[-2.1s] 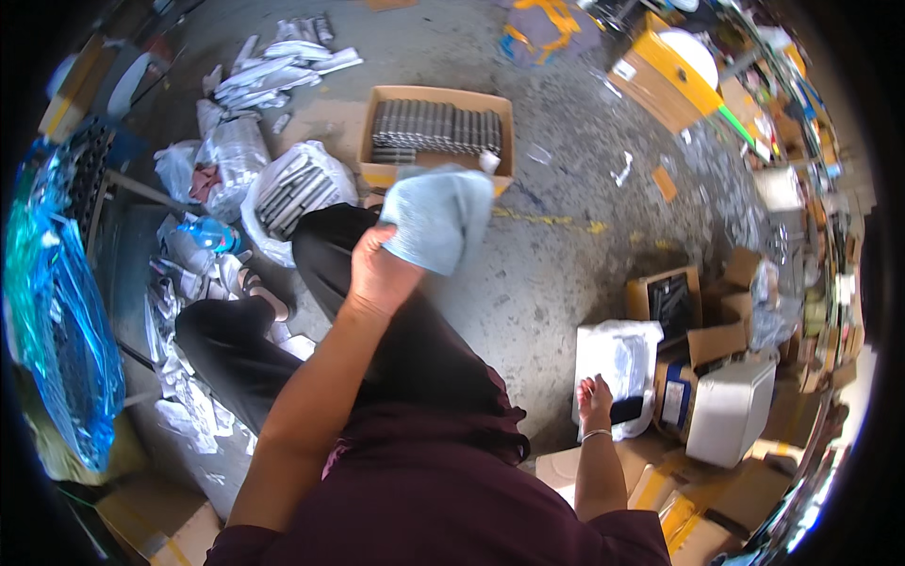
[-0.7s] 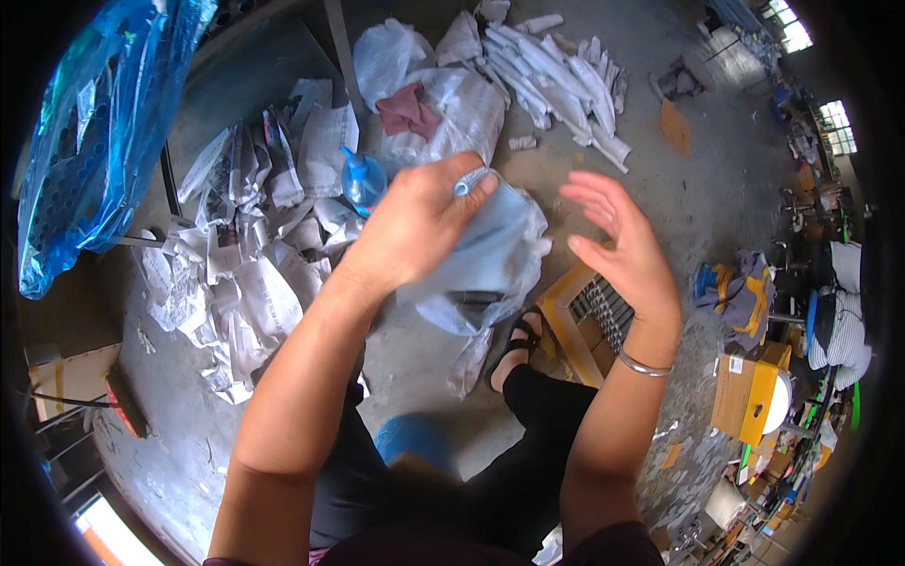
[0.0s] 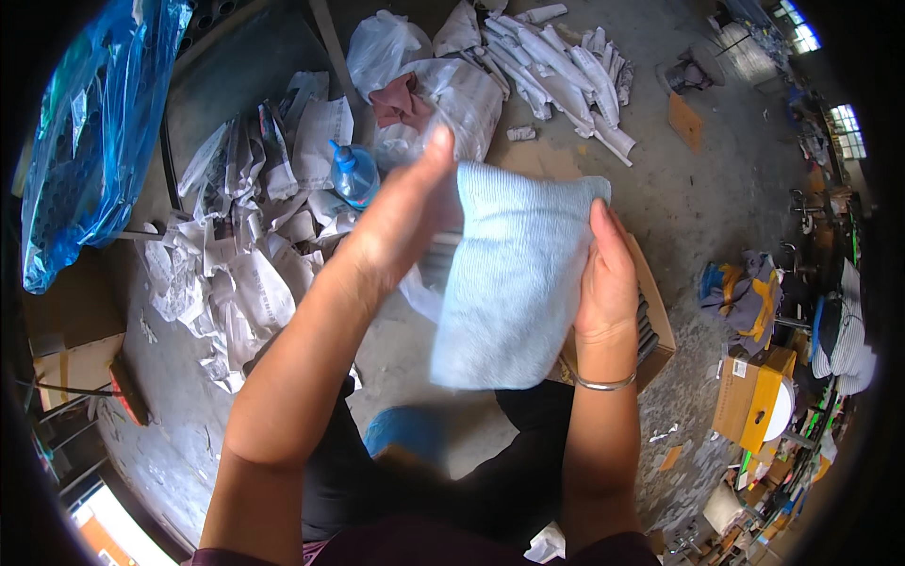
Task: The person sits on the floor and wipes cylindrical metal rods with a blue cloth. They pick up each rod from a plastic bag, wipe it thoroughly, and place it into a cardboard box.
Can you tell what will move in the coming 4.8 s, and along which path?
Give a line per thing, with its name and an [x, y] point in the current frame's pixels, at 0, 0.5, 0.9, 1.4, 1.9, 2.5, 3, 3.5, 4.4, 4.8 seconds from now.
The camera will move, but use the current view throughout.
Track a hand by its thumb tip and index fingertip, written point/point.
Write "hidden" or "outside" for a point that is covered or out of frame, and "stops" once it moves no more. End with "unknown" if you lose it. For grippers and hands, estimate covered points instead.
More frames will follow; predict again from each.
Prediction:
light blue cloth: [512, 276] [514, 227] [499, 227] [530, 223] [535, 230] [502, 198] [500, 191] [524, 207] [450, 192] [339, 142]
left hand: [442, 132]/[480, 154] [472, 172]/[511, 192] [487, 205]/[492, 180] [469, 189]/[498, 162] [477, 180]/[490, 183] [431, 139]/[513, 156] [411, 129]/[512, 138] [495, 203]/[522, 183] [503, 157]/[489, 135] [406, 98]/[401, 94]
right hand: [600, 204]/[564, 184] [566, 215]/[548, 172] [548, 221]/[535, 188] [583, 203]/[576, 190] [579, 208]/[575, 189] [619, 209]/[625, 188] [569, 211]/[581, 193] [572, 223]/[576, 184] [461, 181]/[465, 180] [353, 142]/[356, 136]

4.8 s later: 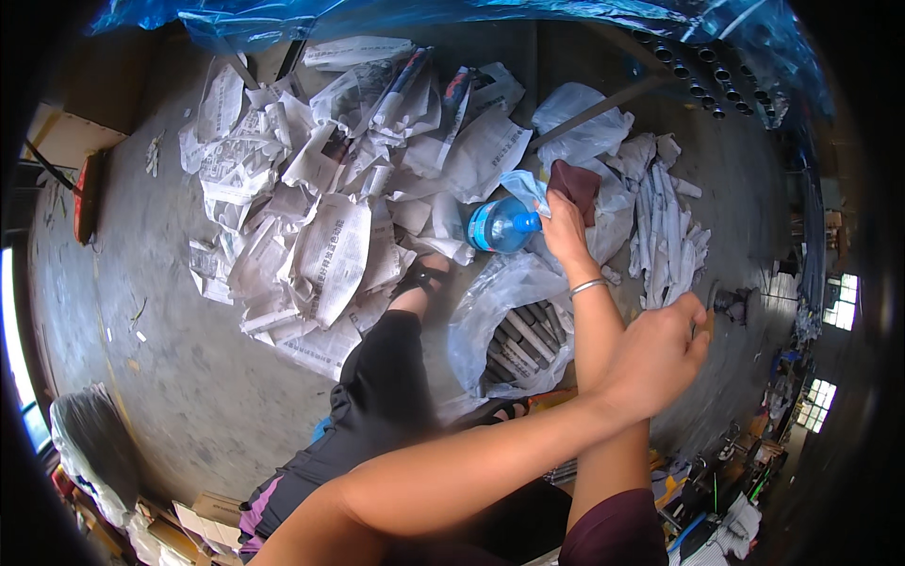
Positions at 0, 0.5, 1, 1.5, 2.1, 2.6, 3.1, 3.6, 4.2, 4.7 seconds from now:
light blue cloth: [525, 188] [516, 197] [510, 198] [524, 206] [523, 202] [550, 186] [555, 175] [531, 177] [519, 182] [513, 186]
left hand: [699, 335]/[693, 319] [701, 357]/[697, 339] [693, 365]/[688, 354] [687, 346]/[689, 337] [677, 383]/[678, 371] [682, 361]/[676, 351] [688, 361]/[680, 351] [692, 367]/[685, 354] [688, 377]/[680, 364] [675, 388]/[669, 375]
right hand: [539, 203]/[543, 198] [541, 206]/[536, 197] [533, 204]/[531, 200] [521, 218]/[515, 207] [514, 219]/[513, 210] [577, 182]/[567, 177] [574, 179]/[571, 176] [558, 177]/[558, 172] [535, 189]/[537, 178] [531, 194]/[533, 179]

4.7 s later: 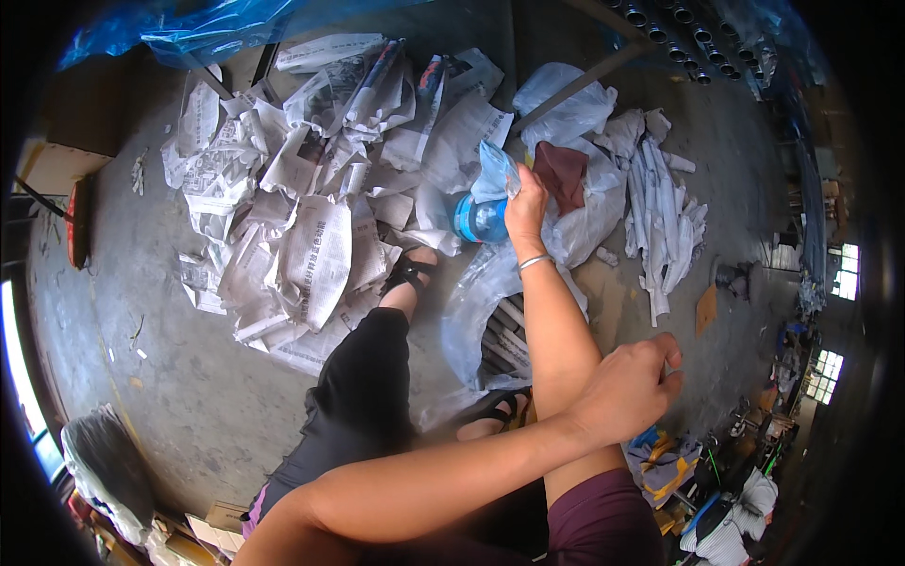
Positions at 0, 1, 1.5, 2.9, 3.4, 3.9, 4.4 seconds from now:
light blue cloth: [493, 171] [488, 189] [492, 193] [506, 186] [535, 180] [513, 191] [525, 187]
left hand: [674, 376]/[667, 362] [683, 359]/[674, 345] [679, 366]/[672, 355] [689, 362]/[680, 349] [690, 345]/[681, 334] [690, 339]/[681, 326] [691, 346]/[682, 336]
right hand: [513, 178]/[514, 163] [517, 203]/[513, 182] [519, 198]/[511, 183] [528, 195]/[515, 175] [549, 180]/[547, 178] [532, 204]/[526, 182] [544, 195]/[543, 181]

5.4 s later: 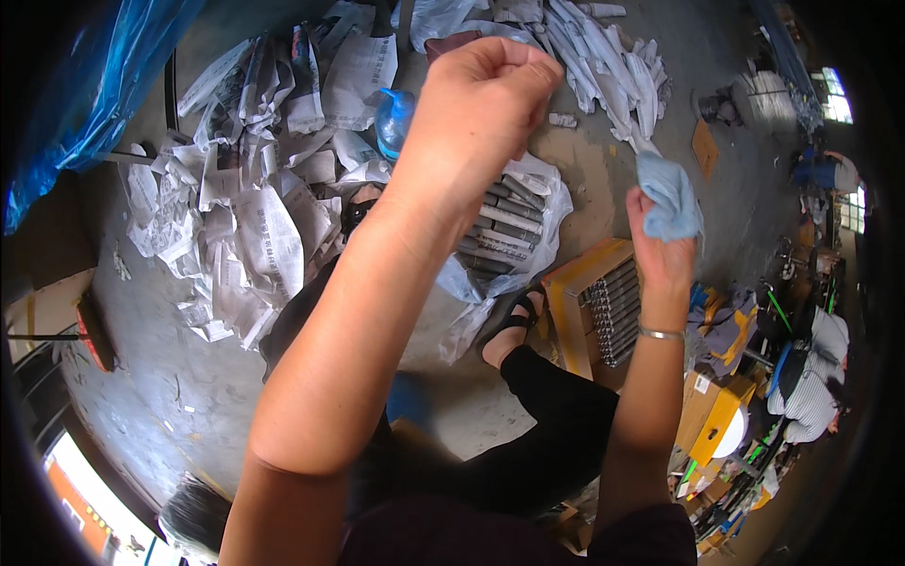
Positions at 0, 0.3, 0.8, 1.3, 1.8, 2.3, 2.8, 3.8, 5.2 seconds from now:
light blue cloth: [667, 197] [717, 252] [697, 301] [679, 301] [697, 287] [665, 200] [679, 221] [715, 351] [698, 331]
gray cylindrical metal rod: hidden hidden hidden [527, 189] [709, 175] [695, 251] [675, 229] [682, 347] [660, 326]
left hand: [557, 68]/[562, 81] [571, 143]/[563, 145] [515, 225]/[516, 220] [523, 201]/[526, 198] [682, 164]/[667, 196] [661, 240]/[646, 277] [636, 231]/[622, 256] [644, 393]/[634, 385] [628, 371]/[624, 353]
right hand: [678, 184]/[666, 160] [731, 266]/[721, 233] [711, 322]/[704, 299] [674, 322]/[673, 295] [688, 299]/[691, 276] [710, 259]/[686, 227] [715, 250]/[707, 220] [757, 361]/[734, 321] [740, 307]/[709, 303]

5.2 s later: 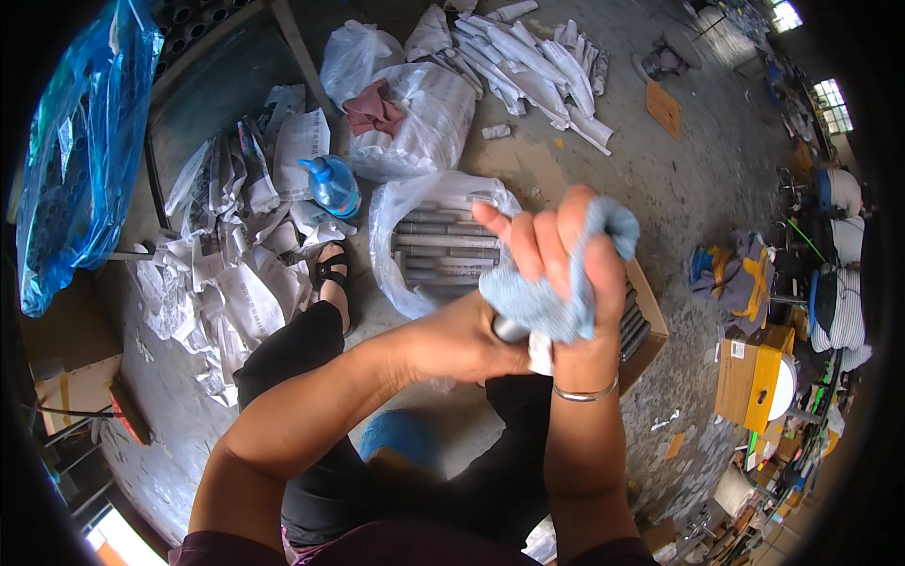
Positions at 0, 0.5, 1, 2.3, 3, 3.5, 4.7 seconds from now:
light blue cloth: [554, 283] [564, 261] [581, 254] [427, 264] [406, 338] [420, 327] [460, 295]
gray cylindrical metal rod: [537, 294] [543, 283] [560, 270] [404, 241] [378, 271] [387, 242] [426, 197]
left hand: [538, 356]/[539, 338] [534, 339]/[530, 325] [522, 298]/[529, 318] [381, 142]/[384, 147] [368, 146]/[406, 125] [302, 117]/[398, 103] [403, 165]/[437, 156]
right hand: [598, 232]/[573, 246] [602, 197]/[575, 226] [614, 198]/[592, 222] [401, 275]/[418, 256] [385, 335]/[392, 323] [459, 280]/[412, 321] [497, 213]/[425, 272]

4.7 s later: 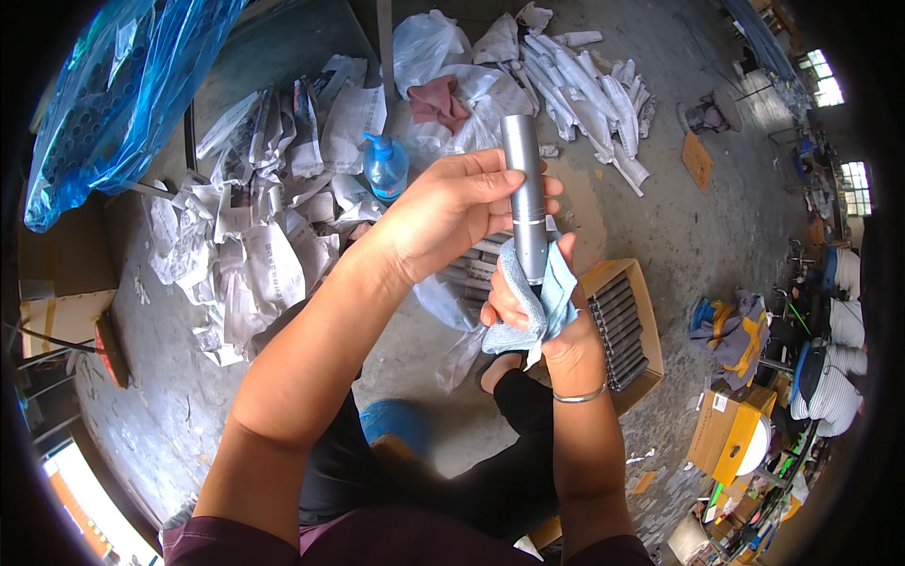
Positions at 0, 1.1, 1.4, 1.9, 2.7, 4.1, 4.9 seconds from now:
light blue cloth: [532, 300] [574, 259] [618, 261] [633, 266] [516, 275] [603, 382] [553, 281]
gray cylindrical metal rod: [526, 205] [553, 182] [600, 278] [635, 278] [622, 256] [642, 364] [653, 312]
left hand: [527, 172]/[543, 170] [545, 237]/[550, 215] [566, 311]/[561, 302] [571, 310]/[569, 291] [484, 138]/[501, 126] [544, 285]/[528, 265] [535, 284]/[527, 260]
right hand: [578, 234]/[504, 273] [610, 228]/[568, 230] [679, 260]/[629, 220] [694, 257]/[665, 230] [495, 275]/[510, 254] [609, 366]/[611, 371] [550, 280]/[555, 272]

